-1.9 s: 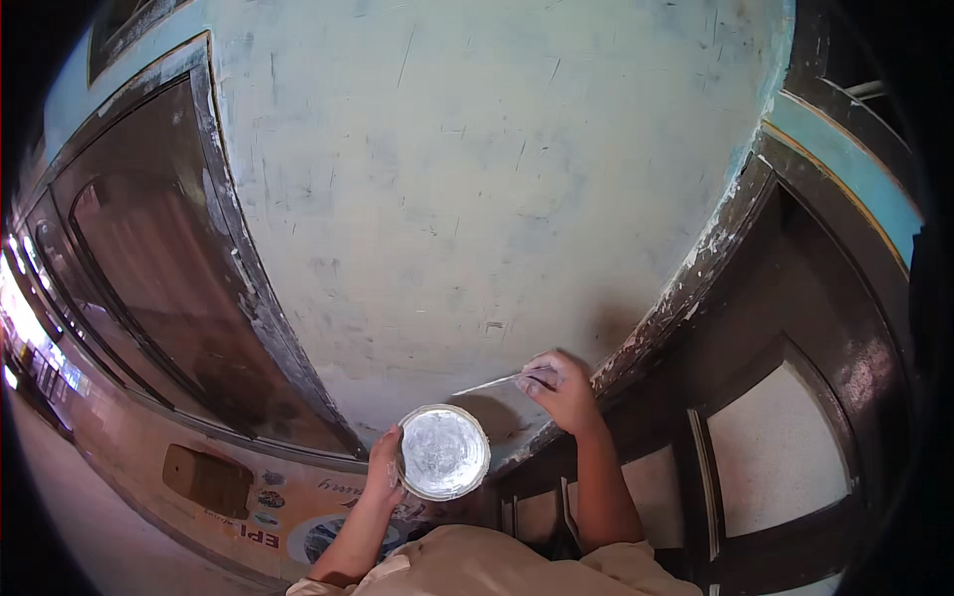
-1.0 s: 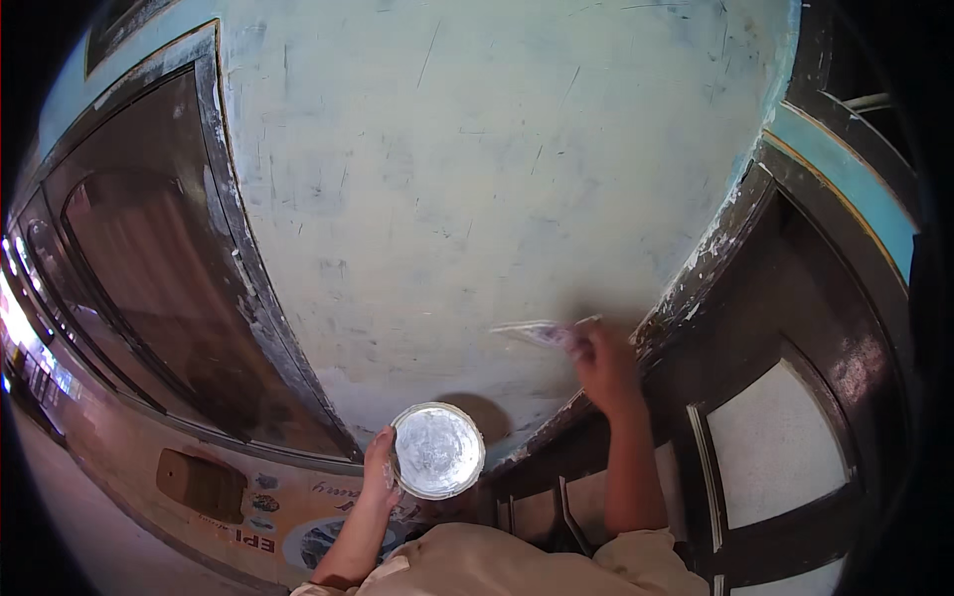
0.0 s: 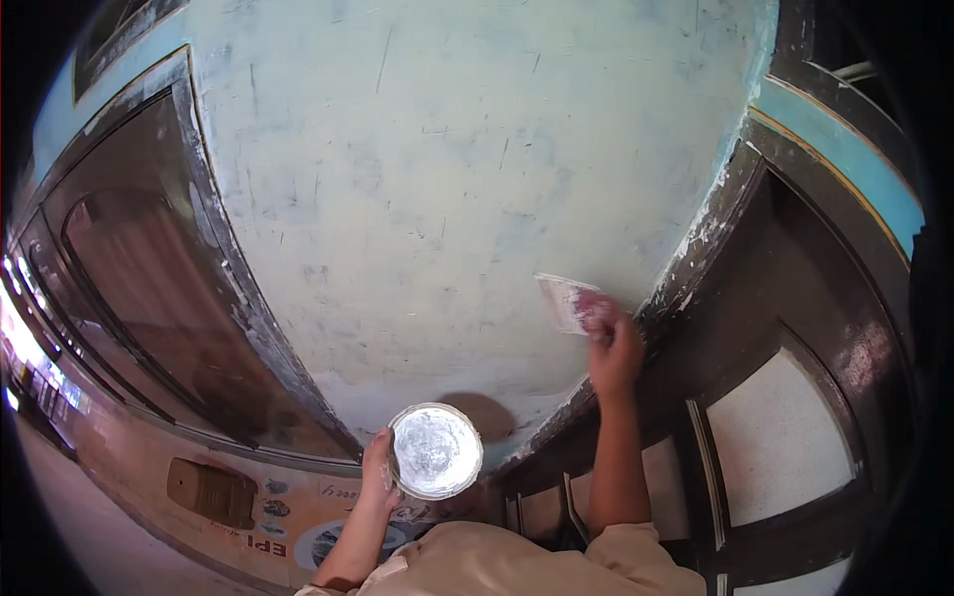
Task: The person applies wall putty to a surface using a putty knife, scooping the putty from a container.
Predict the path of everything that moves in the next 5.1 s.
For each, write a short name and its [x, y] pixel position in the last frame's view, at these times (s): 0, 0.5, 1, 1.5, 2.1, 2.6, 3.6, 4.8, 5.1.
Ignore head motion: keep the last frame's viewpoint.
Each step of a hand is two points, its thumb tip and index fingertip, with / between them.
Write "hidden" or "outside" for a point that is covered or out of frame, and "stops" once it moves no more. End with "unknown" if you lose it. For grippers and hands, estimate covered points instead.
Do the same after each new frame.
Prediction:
round putty container lid: [435, 450] [436, 449] [430, 443] [433, 435] [388, 413] [387, 410] [401, 453] [385, 461] [375, 452]
red putty knife: [574, 304] [531, 287] [541, 337] [483, 391] [453, 377] [461, 376] [445, 389] [448, 390] [450, 409]
left hand: [385, 430]/[403, 426] [386, 430]/[404, 427] [376, 425]/[394, 421] [377, 411]/[399, 409] [324, 408]/[346, 394] [330, 417]/[359, 391] [324, 439]/[396, 408] [296, 465]/[368, 413] [305, 476]/[358, 408]
right hand: [590, 323]/[602, 317] [558, 295]/[575, 296] [565, 341]/[579, 335] [507, 374]/[500, 365] [481, 369]/[472, 356] [486, 371]/[475, 356] [475, 379]/[461, 365] [483, 386]/[479, 373] [487, 399]/[483, 385]

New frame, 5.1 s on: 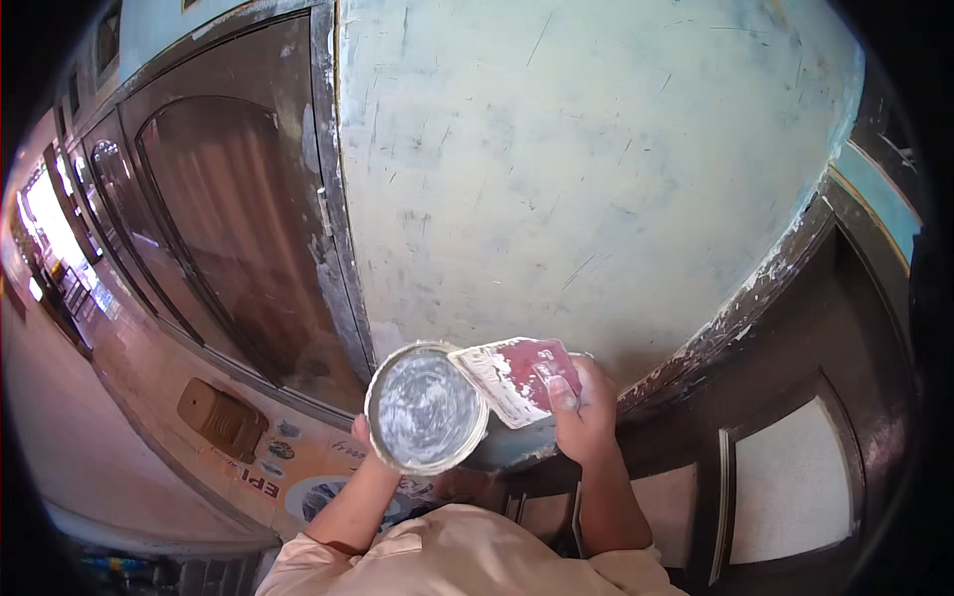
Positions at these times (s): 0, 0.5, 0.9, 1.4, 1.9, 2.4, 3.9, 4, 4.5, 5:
round putty container lid: [426, 407] [431, 372] [418, 361] [413, 349] [417, 342] [399, 342] [383, 351] [380, 353] [357, 358] [366, 356]
red putty knife: [517, 377] [477, 367] [475, 370] [474, 367] [482, 344] [671, 184] outside outside outside outside
left hand: [349, 415]/[419, 360] [367, 382]/[431, 334] [360, 386]/[416, 334] [374, 390]/[421, 328] [381, 396]/[416, 334] [355, 371]/[390, 313] [331, 375]/[376, 316] [329, 376]/[371, 316] [309, 380]/[352, 321] [319, 379]/[361, 327]
right hand: [555, 374]/[554, 360] [511, 370]/[510, 350] [507, 379]/[509, 364] [506, 383]/[498, 371] [511, 374]/[505, 389] [727, 251]/[718, 198] outside unknown

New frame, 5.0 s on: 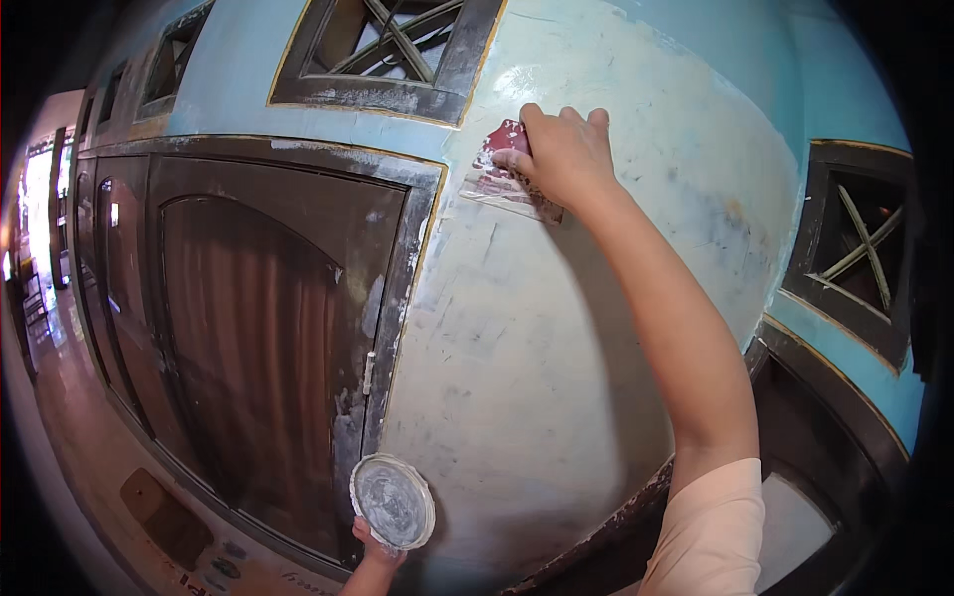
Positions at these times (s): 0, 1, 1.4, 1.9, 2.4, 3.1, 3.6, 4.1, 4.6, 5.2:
round putty container lid: [392, 502] [402, 507] [406, 506] [396, 508] [388, 508] [398, 511] [387, 513] [392, 514] [394, 518] [414, 527]
red putty knife: [507, 174] [497, 133] [521, 149] [523, 166] [523, 168] [560, 145] [542, 137] [570, 134] [623, 178] [637, 176]
left hand: [352, 519]/[381, 476] [358, 520]/[390, 485] [361, 518]/[396, 485] [354, 520]/[384, 487] [343, 521]/[377, 480] [349, 520]/[382, 488] [341, 525]/[376, 489] [345, 522]/[379, 490] [349, 526]/[388, 489] [369, 536]/[405, 497]
right hand: [504, 155]/[534, 133] [538, 172]/[536, 95] [546, 127]/[557, 116] [539, 140]/[574, 145] [551, 134]/[570, 134] [573, 127]/[589, 130] [557, 117]/[577, 122] [591, 118]/[605, 129] [639, 165]/[651, 176] [660, 168]/[670, 177]

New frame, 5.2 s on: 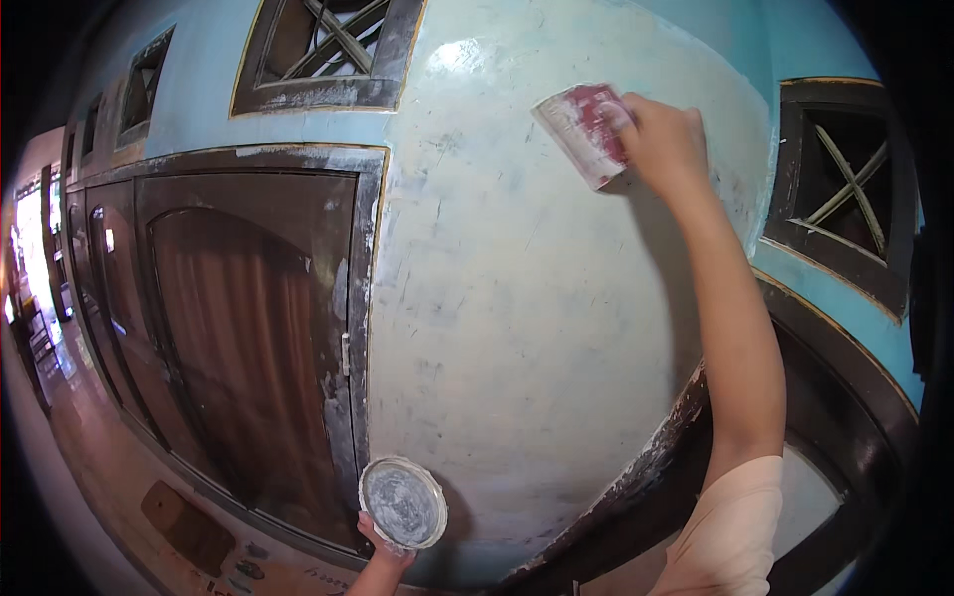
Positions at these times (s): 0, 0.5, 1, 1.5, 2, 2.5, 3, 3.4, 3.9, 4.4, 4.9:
round putty container lid: [402, 502] [452, 453] [467, 485] [477, 488] [485, 484] [476, 469] [485, 449] [458, 438] [456, 438] [449, 441] [457, 443]
red putty knife: [584, 131] [540, 409] [557, 457] [543, 455] [546, 451] [528, 451] [530, 436] [621, 347] [708, 132] [703, 129] [717, 146]
left hand: [357, 511]/[394, 474] [403, 486]/[446, 417] [441, 537]/[456, 457] [458, 535]/[464, 455] [437, 495]/[476, 446] [446, 474]/[469, 446] [485, 473]/[462, 416] [437, 458]/[440, 419] [440, 458]/[441, 424] [430, 458]/[436, 430] [429, 458]/[443, 431]
right hand: [606, 120]/[621, 129] [570, 410]/[574, 413] [581, 466]/[584, 442] [562, 475]/[569, 446] [568, 456]/[568, 431] [556, 450]/[564, 428] [568, 424]/[547, 434] [650, 369]/[648, 357] [734, 155]/[724, 145] [737, 146]/[725, 140] [745, 135]/[742, 113]

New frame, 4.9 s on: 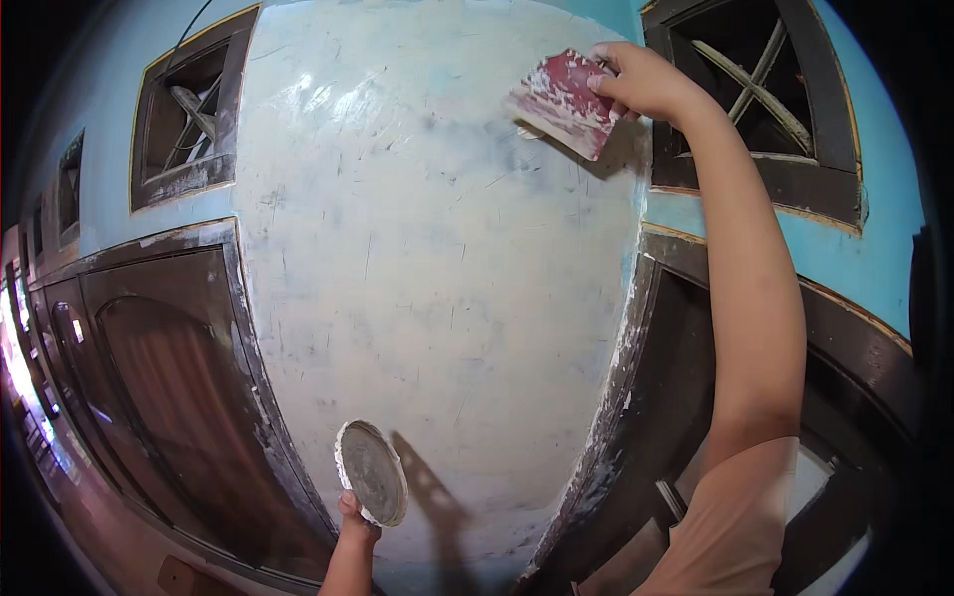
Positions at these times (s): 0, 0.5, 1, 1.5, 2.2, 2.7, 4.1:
round putty container lid: [371, 474] [369, 472] [365, 475] [371, 477] [366, 478] [355, 477] [354, 497]
red putty knife: [563, 103] [580, 90] [553, 102] [570, 79] [544, 94] [424, 207] [384, 489]
left hand: [339, 492]/[363, 464] [339, 492]/[359, 464] [333, 497]/[353, 464] [333, 497]/[357, 463] [319, 498]/[355, 448] [296, 495]/[337, 439] [299, 514]/[339, 469]
right hand: [591, 78]/[587, 57] [593, 67]/[593, 45] [573, 70]/[572, 48] [583, 56]/[585, 31] [558, 65]/[562, 41] [464, 185]/[472, 180] [415, 469]/[411, 460]

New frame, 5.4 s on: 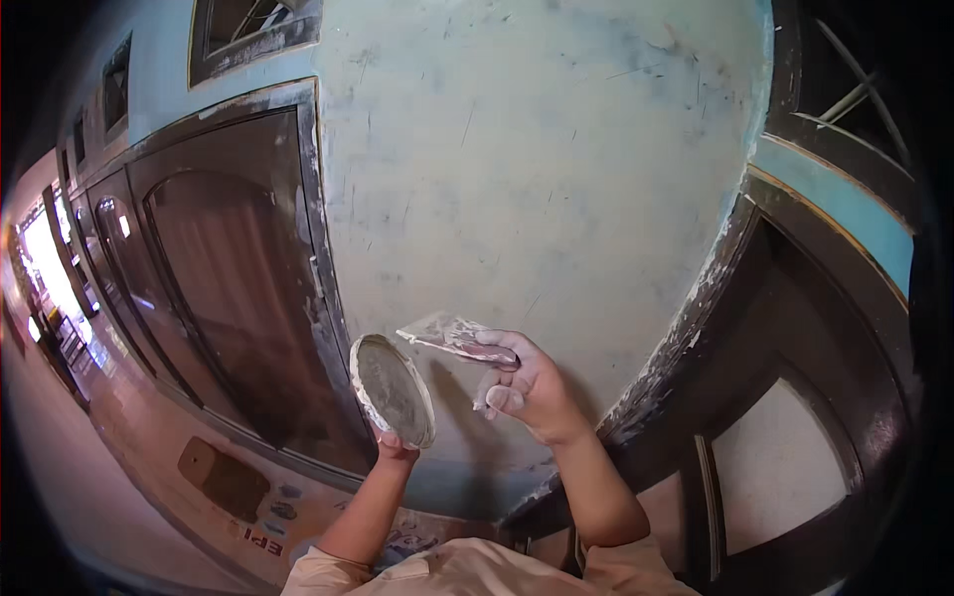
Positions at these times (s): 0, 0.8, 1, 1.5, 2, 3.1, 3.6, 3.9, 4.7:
round putty container lid: [392, 392] [389, 383] [389, 385] hidden hidden [392, 373] [383, 378] [399, 369] [390, 383]
red putty knife: [455, 338] [713, 47] [708, 42] [721, 38] [713, 34] [712, 10] outside [628, 6] [459, 296]
left hand: [390, 434]/[374, 365] [373, 420]/[380, 351] [368, 428]/[375, 359] unknown
right hand: [487, 377]/[477, 344] [704, 1]/[712, 11] outside/[700, 3] outside/[721, 8] outside/[713, 12] outside outside outside [474, 363]/[486, 316]

